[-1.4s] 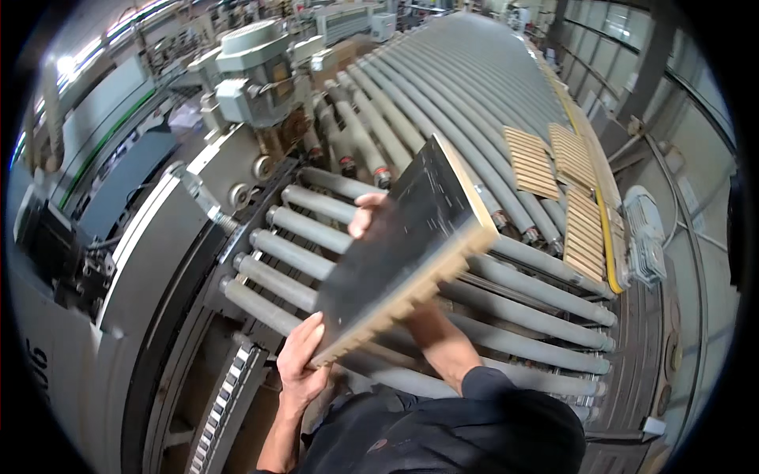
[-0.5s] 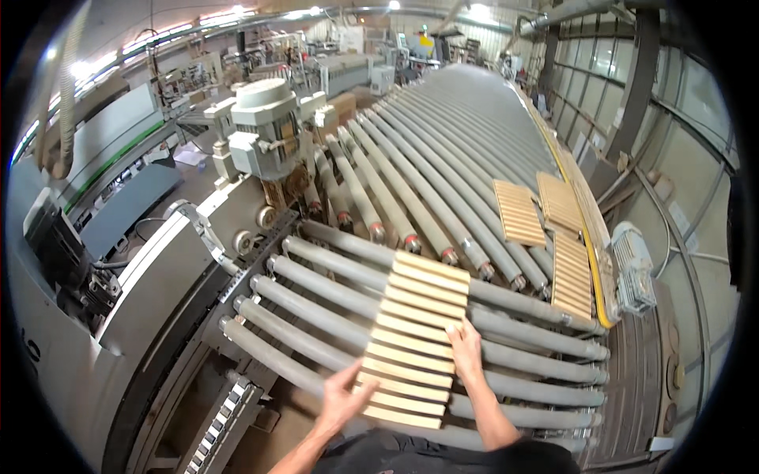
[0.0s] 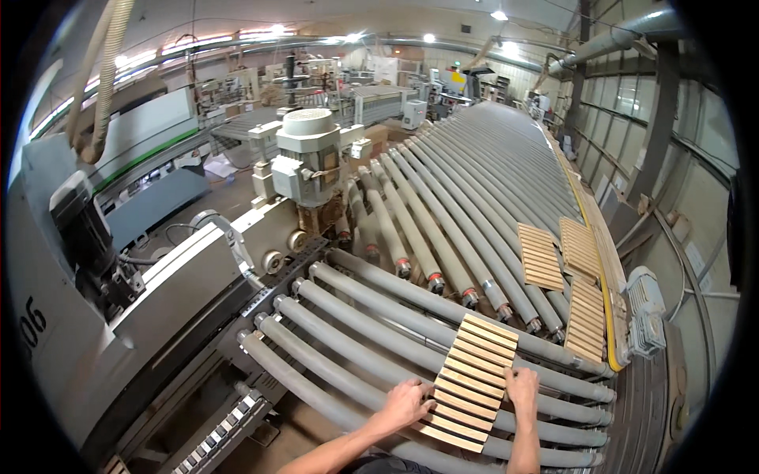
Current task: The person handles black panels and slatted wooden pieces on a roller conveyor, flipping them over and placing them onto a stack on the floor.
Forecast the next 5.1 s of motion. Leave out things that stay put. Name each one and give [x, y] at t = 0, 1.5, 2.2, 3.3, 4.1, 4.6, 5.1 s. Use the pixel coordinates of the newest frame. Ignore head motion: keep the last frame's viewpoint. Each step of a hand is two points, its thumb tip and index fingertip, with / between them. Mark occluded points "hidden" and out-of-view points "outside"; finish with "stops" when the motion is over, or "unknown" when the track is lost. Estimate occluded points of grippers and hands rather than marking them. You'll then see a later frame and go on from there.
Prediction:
black-backed slatted wooden panel: hidden [181, 438] [218, 387] [288, 308] [284, 345] [402, 394] [451, 396]
left hand: [434, 402]/[429, 387] [242, 455]/[225, 446] [209, 408]/[191, 403] [297, 330]/[270, 321] [294, 431]/[277, 413] [369, 473]/[350, 449] [389, 435]/[382, 421]
right hand: [509, 372]/[516, 372] [351, 450]/[343, 435] [253, 384]/[249, 357] [322, 306]/[326, 290] [360, 355]/[347, 339] [365, 366]/[330, 377] [451, 371]/[404, 365]

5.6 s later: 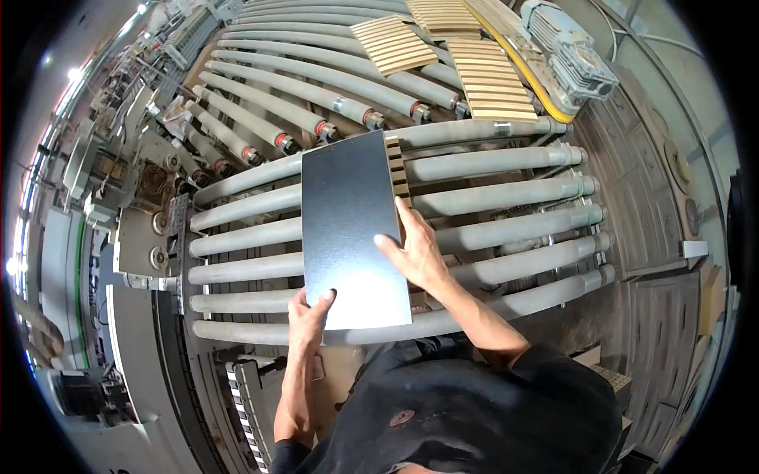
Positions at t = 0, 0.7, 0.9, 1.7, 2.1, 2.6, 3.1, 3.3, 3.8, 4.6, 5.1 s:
black-backed slatted wooden panel: [352, 231] [368, 225] [372, 222] [355, 230] [347, 224] stops
black-backed slatted wooden panel: outside outside outside outside outside [180, 340] [138, 310] [135, 297] [154, 312] [244, 290] [271, 280]
left hand: [331, 292]/[328, 287] [346, 273]/[327, 292] [349, 276]/[327, 280] [340, 316]/[319, 283] [297, 336]/[275, 319] [215, 354]/[200, 361] [216, 293]/[199, 303] [217, 283]/[198, 287] [212, 293]/[219, 293] [282, 381]/[259, 375] [268, 342]/[248, 322]
right hand: [375, 239]/[400, 195] [397, 220]/[414, 190] [400, 218]/[416, 190] [408, 310]/[404, 257] [383, 282]/[370, 240] [219, 295]/[204, 271] [213, 260]/[205, 241] [218, 252]/[215, 234] [245, 271]/[266, 257] [200, 306]/[184, 317] [317, 269]/[327, 254]

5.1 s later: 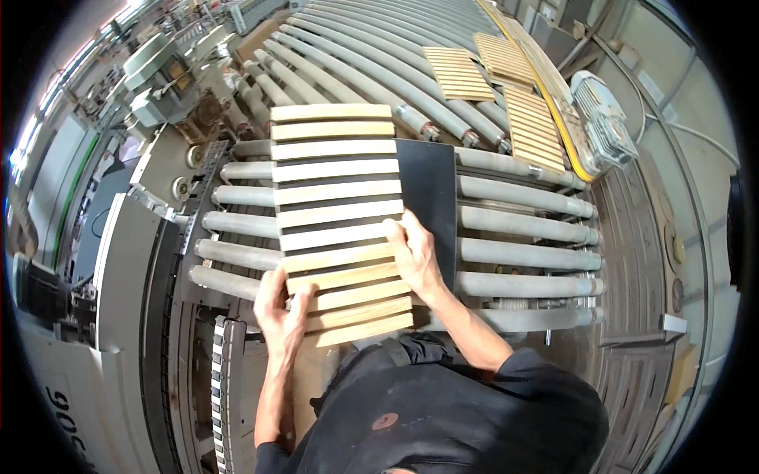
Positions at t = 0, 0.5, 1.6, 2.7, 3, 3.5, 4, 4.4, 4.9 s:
black-backed slatted wooden panel: [340, 219] [427, 204] [408, 197] [399, 207] [392, 211] [383, 215] stops
left hand: [308, 284]/[290, 260] [380, 228]/[370, 222] [373, 286]/[360, 242] [374, 286]/[359, 245] [372, 291]/[358, 251] [329, 280]/[322, 271] stops
right hand: [388, 221]/[390, 216] [445, 204]/[457, 212] [439, 295]/[450, 251] [437, 293]/[444, 258] [454, 289]/[454, 257] [437, 243]/[436, 214] [418, 256]/[412, 231] stops

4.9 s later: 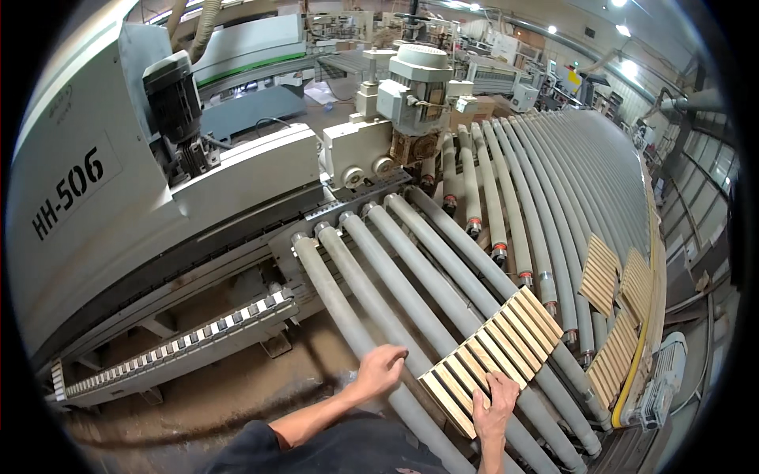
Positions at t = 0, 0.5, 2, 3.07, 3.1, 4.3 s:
left hand: [402, 358]/[407, 350] [402, 358]/[406, 351] [404, 360]/[408, 351] [400, 356]/[405, 349] [400, 357]/[405, 349] [341, 355]/[345, 344]
right hand: [480, 393]/[492, 377] [477, 394]/[491, 378] [478, 394]/[490, 378] [477, 386]/[490, 370] [478, 387]/[491, 370] [429, 367]/[435, 343]

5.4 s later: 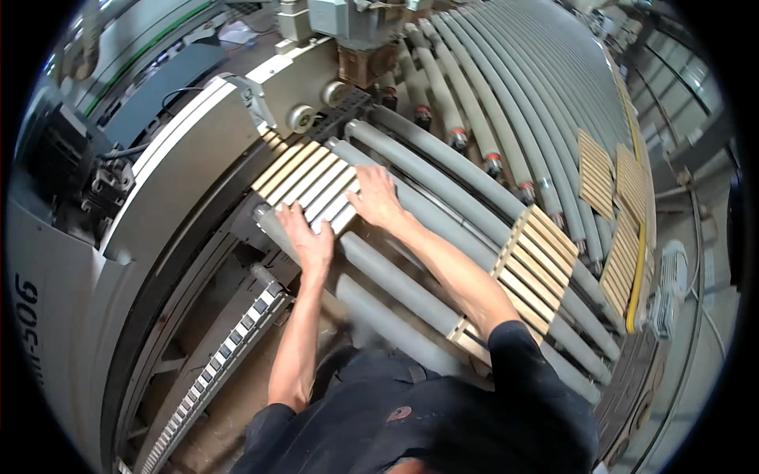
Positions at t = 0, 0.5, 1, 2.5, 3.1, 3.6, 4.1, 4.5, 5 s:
black-backed slatted wooden panel: hidden hidden hidden hidden hidden [536, 268] [534, 305] [524, 342] hidden
black-backed slatted wooden panel: hidden hidden hidden hidden hidden [537, 279] [538, 317] [524, 347] hidden
black-backed slatted wooden panel: [525, 281] [525, 281] [525, 281] [525, 281] [525, 281] [499, 272] [528, 316] [523, 304] hidden
black-backed slatted wooden panel: [308, 184] [365, 150] [377, 238] [545, 328] [584, 322] [592, 329] [570, 359] outside outside
left hand: [322, 220]/[295, 203] [344, 192]/[315, 179] [374, 282]/[371, 255] [484, 378]/[480, 375] [506, 367]/[487, 361] [514, 356]/[475, 330] [523, 366]/[491, 321] [500, 432]/[442, 422] outside
right hand: [347, 194]/[358, 165] [385, 179]/[401, 165] [432, 259]/[456, 219] [559, 347]/[549, 353] [563, 246]/[551, 237] [586, 281]/[576, 248] [561, 311]/[561, 283] [489, 341]/[478, 313] [410, 473]/[394, 451]

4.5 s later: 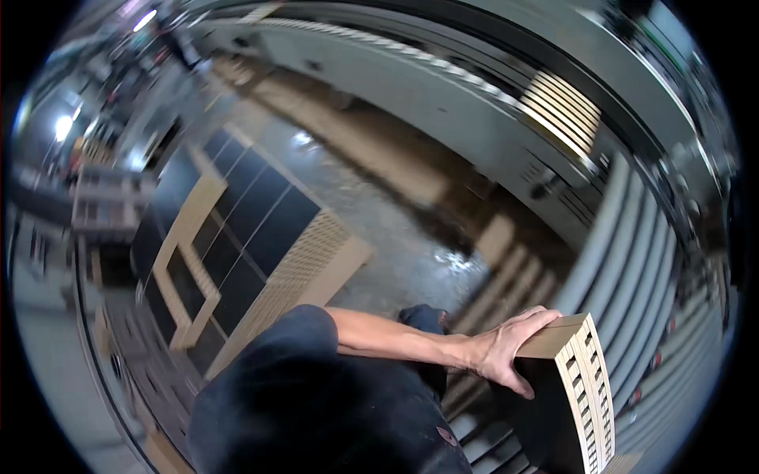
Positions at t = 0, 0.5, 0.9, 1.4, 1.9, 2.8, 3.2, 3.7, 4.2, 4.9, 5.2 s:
black-backed slatted wooden panel: [586, 398] hidden hidden hidden hidden hidden [188, 275] stops
black-backed slatted wooden panel: [555, 409] [343, 348] [243, 323] [194, 312] [185, 301] [177, 273] [175, 274] [182, 276] [168, 246] [186, 279] [214, 271]
left hand: [524, 396]/[563, 312] [263, 363]/[259, 320] [222, 356]/[229, 352] [202, 344]/[211, 345] [193, 324]/[206, 328] [177, 296]/[192, 299] [175, 301]/[190, 300] [196, 311]/[199, 312] [183, 334]/[183, 331] [198, 318]/[205, 316] [202, 305]/[210, 303]
right hand: [559, 371]/[569, 359] [430, 288]/[436, 273] [232, 245]/[260, 244] [162, 278]/[183, 273] [157, 272]/[162, 253] [170, 247]/[187, 239] [166, 248]/[177, 246] [184, 249]/[190, 251] [166, 245]/[173, 232] [190, 272]/[197, 258] [226, 259]/[233, 252]

